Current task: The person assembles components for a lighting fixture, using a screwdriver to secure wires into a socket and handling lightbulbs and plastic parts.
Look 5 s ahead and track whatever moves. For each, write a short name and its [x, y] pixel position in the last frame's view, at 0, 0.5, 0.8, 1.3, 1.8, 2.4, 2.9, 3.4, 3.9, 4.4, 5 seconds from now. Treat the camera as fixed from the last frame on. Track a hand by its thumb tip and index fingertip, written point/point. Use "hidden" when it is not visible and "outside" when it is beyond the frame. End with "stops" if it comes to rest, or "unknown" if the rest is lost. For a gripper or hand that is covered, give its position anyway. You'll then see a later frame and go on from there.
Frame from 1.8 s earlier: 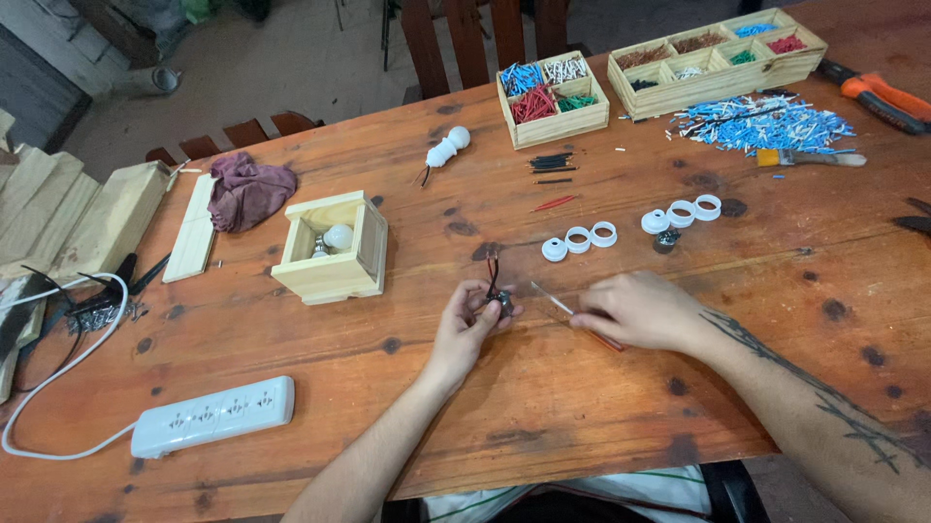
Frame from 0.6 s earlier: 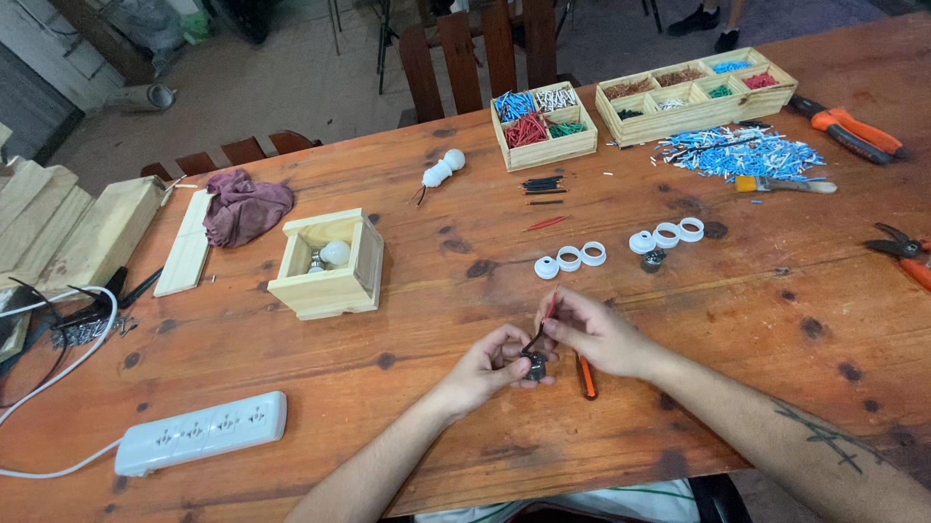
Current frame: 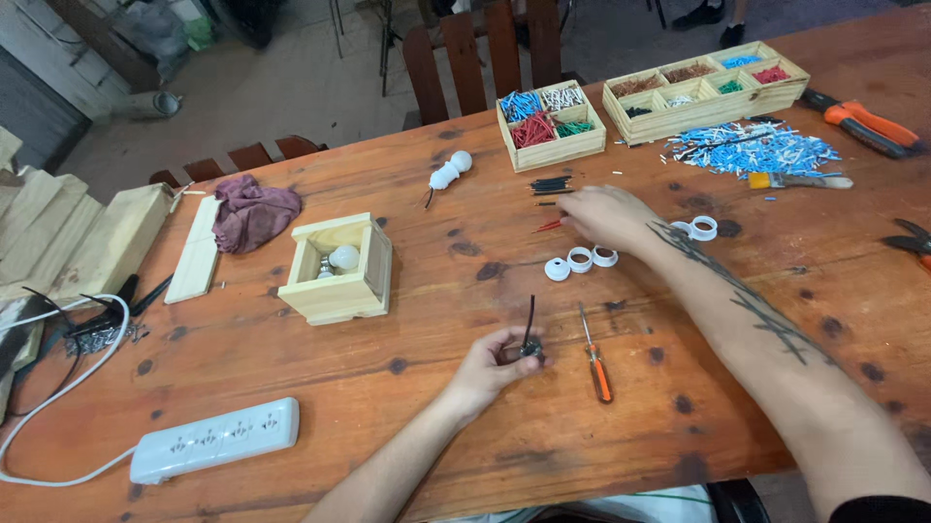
orange-handled screwdriver: [595, 360] [595, 360] [578, 336] [552, 315] [549, 319] [547, 328] [548, 336] [554, 341] [556, 331] [556, 338] [560, 339]
metal lamp socket core: [531, 349] [492, 324] [488, 326] [493, 317] [496, 321] [486, 320] [484, 324] [490, 325] [492, 326] [494, 326] [501, 329]
short red wire: [557, 256] [552, 216] stops
short black wire: [529, 317] [486, 297] [476, 295] [473, 288] [477, 290] [469, 293] [469, 300] [475, 301] [478, 301] [479, 302] [486, 305]
left hand: [540, 362]/[541, 333] [506, 323]/[507, 306] [510, 328]/[502, 307] [507, 324]/[500, 300] [514, 327]/[507, 301] [507, 326]/[493, 305] [509, 330]/[495, 312] [514, 330]/[498, 319] [521, 331]/[505, 319] [517, 333]/[502, 322] [525, 338]/[508, 327]
right hand: [565, 221]/[566, 211] [581, 371]/[646, 375] [586, 349]/[610, 344] [566, 325]/[568, 309] [562, 328]/[564, 313] [562, 325]/[586, 343] [556, 352]/[559, 334] [552, 354]/[550, 325] [559, 338]/[548, 324] [557, 348]/[548, 332] [554, 351]/[546, 328]

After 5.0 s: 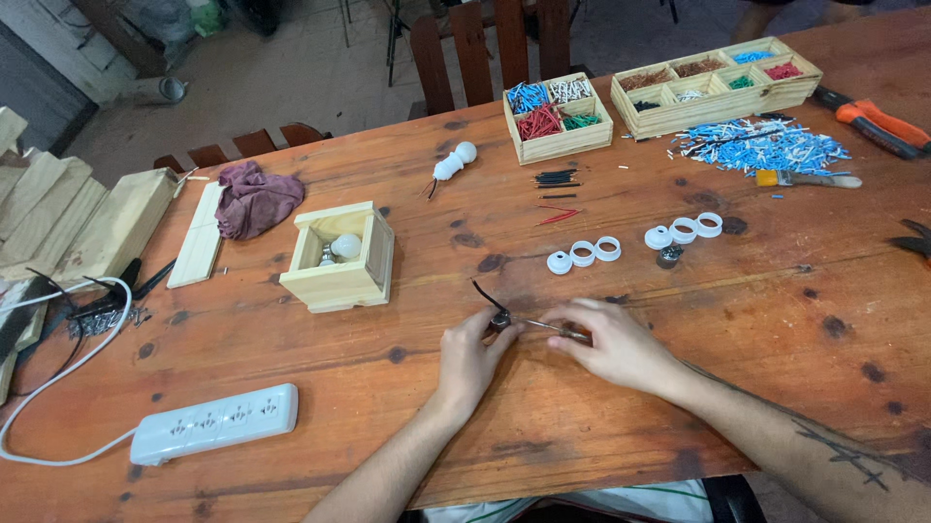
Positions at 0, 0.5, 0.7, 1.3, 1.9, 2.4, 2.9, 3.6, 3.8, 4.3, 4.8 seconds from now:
orange-handled screwdriver: [559, 330] [554, 331] [551, 327] [540, 327] [554, 326] [552, 330] [552, 325] [558, 322] [562, 327] [553, 327] [557, 349]
right hand: [552, 341]/[545, 318] [555, 344]/[544, 322] [556, 332]/[551, 328] [556, 340]/[548, 336] [562, 327]/[556, 320] [562, 332]/[557, 328] [559, 332]/[556, 327] [552, 335]/[548, 313] [556, 338]/[553, 322] [566, 346]/[555, 333] [557, 363]/[557, 342]

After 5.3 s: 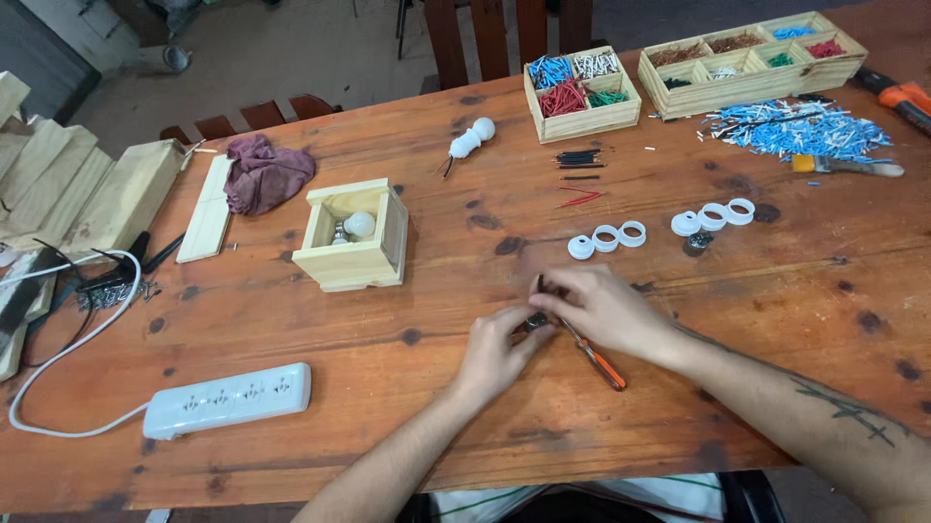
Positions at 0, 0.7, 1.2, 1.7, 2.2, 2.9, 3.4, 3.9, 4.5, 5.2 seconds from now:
metal lamp socket core: [535, 320] [540, 321] [562, 329] [588, 270] [588, 269] [588, 274] [588, 274] [588, 274] hidden hidden
short black wire: [540, 288] [575, 191] [592, 141] stops
white light bulb: [483, 129] [483, 129] [483, 129] [483, 129] [483, 129] [483, 129] [490, 137] [495, 151] [507, 216] [529, 336]
white plastic socket ring: [471, 138] [471, 138] [471, 138] [471, 138] [471, 138] [471, 138] [476, 148] [480, 156] [500, 236] [532, 366]
white plastic socket sleeve: [465, 144] [465, 144] [465, 144] [465, 144] [465, 144] [465, 144] [468, 153] [470, 157] [518, 334] [529, 378]
white domed socket cap: [458, 150] [458, 150] [458, 150] [458, 150] [458, 150] [458, 150] [461, 160] [462, 163] [519, 356] [526, 396]
left hand: [554, 329]/[549, 318] [562, 336]/[550, 295] [569, 342]/[550, 280] [567, 350]/[570, 321] [570, 357]/[572, 340] [580, 376]/[582, 357] unknown
right hand: [531, 300]/[541, 303] [589, 150]/[598, 138] [565, 335]/[562, 322] [590, 276]/[592, 266] [594, 274]/[589, 262] [518, 162]/[484, 138] [487, 166]/[463, 139] [486, 171]/[491, 151] [475, 342]/[524, 317] [501, 362]/[537, 331]

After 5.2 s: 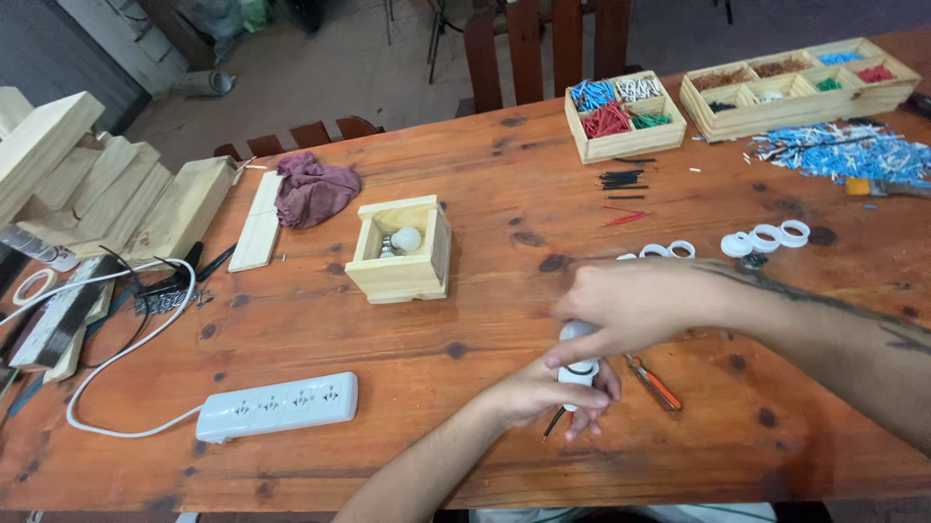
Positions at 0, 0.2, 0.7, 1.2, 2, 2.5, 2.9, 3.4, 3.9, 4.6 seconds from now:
white light bulb: [579, 340] [577, 346] [527, 336] [494, 310] [490, 289] [484, 310] [509, 260] [397, 231] [405, 245] hidden
white plastic socket ring: [577, 372] [567, 377] [527, 382] [508, 394] [513, 378] [525, 355] [535, 338] [546, 317] [563, 319] [567, 308]
white plastic socket sleeve: [575, 384] [567, 390] [528, 396] [509, 406] [514, 392] [527, 368] [537, 350] [548, 328] [565, 333] [573, 334]
white domed socket cap: [572, 402] [565, 409] [531, 414] [508, 418] [517, 408] [530, 386] [540, 369] [552, 349] [567, 349] [577, 342]
left hand: [605, 405]/[615, 399] [583, 419]/[611, 414] [521, 426]/[582, 431] [500, 404]/[550, 401] [495, 410]/[545, 388] [604, 437]/[625, 418] unknown
right hand: [552, 364]/[586, 336] [582, 375]/[576, 353] [523, 373]/[499, 344] [502, 323]/[505, 339] [501, 302]/[486, 313] [543, 284]/[512, 327] [507, 279]/[492, 286] [401, 226]/[379, 226] [405, 229]/[398, 253] [429, 267]/[418, 258]

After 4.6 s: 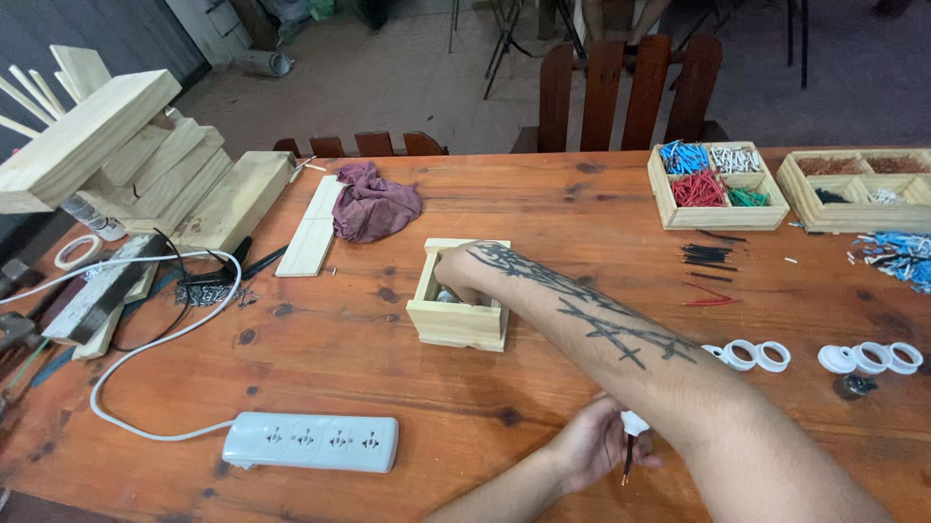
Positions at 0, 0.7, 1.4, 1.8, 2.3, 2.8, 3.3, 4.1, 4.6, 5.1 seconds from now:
white plastic socket ring: [631, 390] [637, 379] [713, 433] [713, 444] [712, 460] [712, 476] [674, 458] [620, 336] [641, 348] [641, 348]
white plastic socket sleeve: [631, 417] [636, 396] [697, 437] [687, 444] [676, 452] [676, 462] [644, 456] [618, 409] [628, 401] [658, 435]
white domed socket cap: [634, 426] [634, 414] [673, 438] [671, 445] [668, 453] [665, 462] [627, 470] [618, 424] [629, 413] hidden
metal socket core with red and black leads: hidden hidden hidden hidden hidden hidden hidden [617, 397] [630, 388] [649, 427]
left hand: [636, 405]/[642, 398] [631, 390]/[642, 389] [703, 465]/[687, 425] [679, 436]/[685, 431] [685, 466]/[683, 472] [708, 512]/[707, 486] [658, 487]/[671, 469] [624, 415]/[643, 406] [632, 426]/[656, 387] [652, 472]/[670, 409]
right hand: [481, 308]/[469, 294] [477, 304]/[491, 298] [718, 442]/[702, 400] [690, 432]/[711, 422] [686, 433]/[697, 431] [743, 507]/[698, 482] [705, 489]/[679, 464] [614, 348]/[613, 312] [676, 341]/[665, 320] [639, 447]/[657, 403]

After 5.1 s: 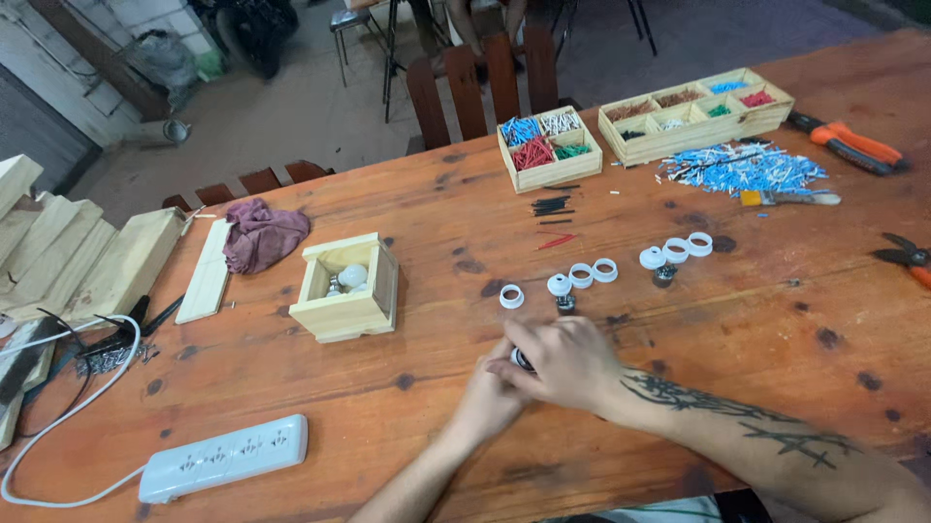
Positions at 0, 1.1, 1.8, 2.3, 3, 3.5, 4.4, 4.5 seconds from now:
white plastic socket sleeve: [521, 359] [503, 389] [515, 387] [524, 375] [513, 392] [490, 286] [481, 303] [481, 303]
metal socket core with red and black leads: [521, 357] hidden hidden [528, 374] [517, 405] [518, 378] [521, 375] [528, 365]
left hand: [531, 394]/[533, 337] [529, 426]/[537, 409] [546, 422]/[551, 405] [553, 423]/[533, 419] [509, 420]/[514, 429] [523, 407]/[540, 401] [533, 402]/[539, 394] [540, 413]/[547, 412]
right hand: [497, 370]/[507, 331] [508, 403]/[494, 388] [520, 400]/[513, 387] [509, 400]/[542, 373] [527, 401]/[500, 388] [498, 301]/[484, 278] [525, 391]/[498, 374] [534, 376]/[510, 364]

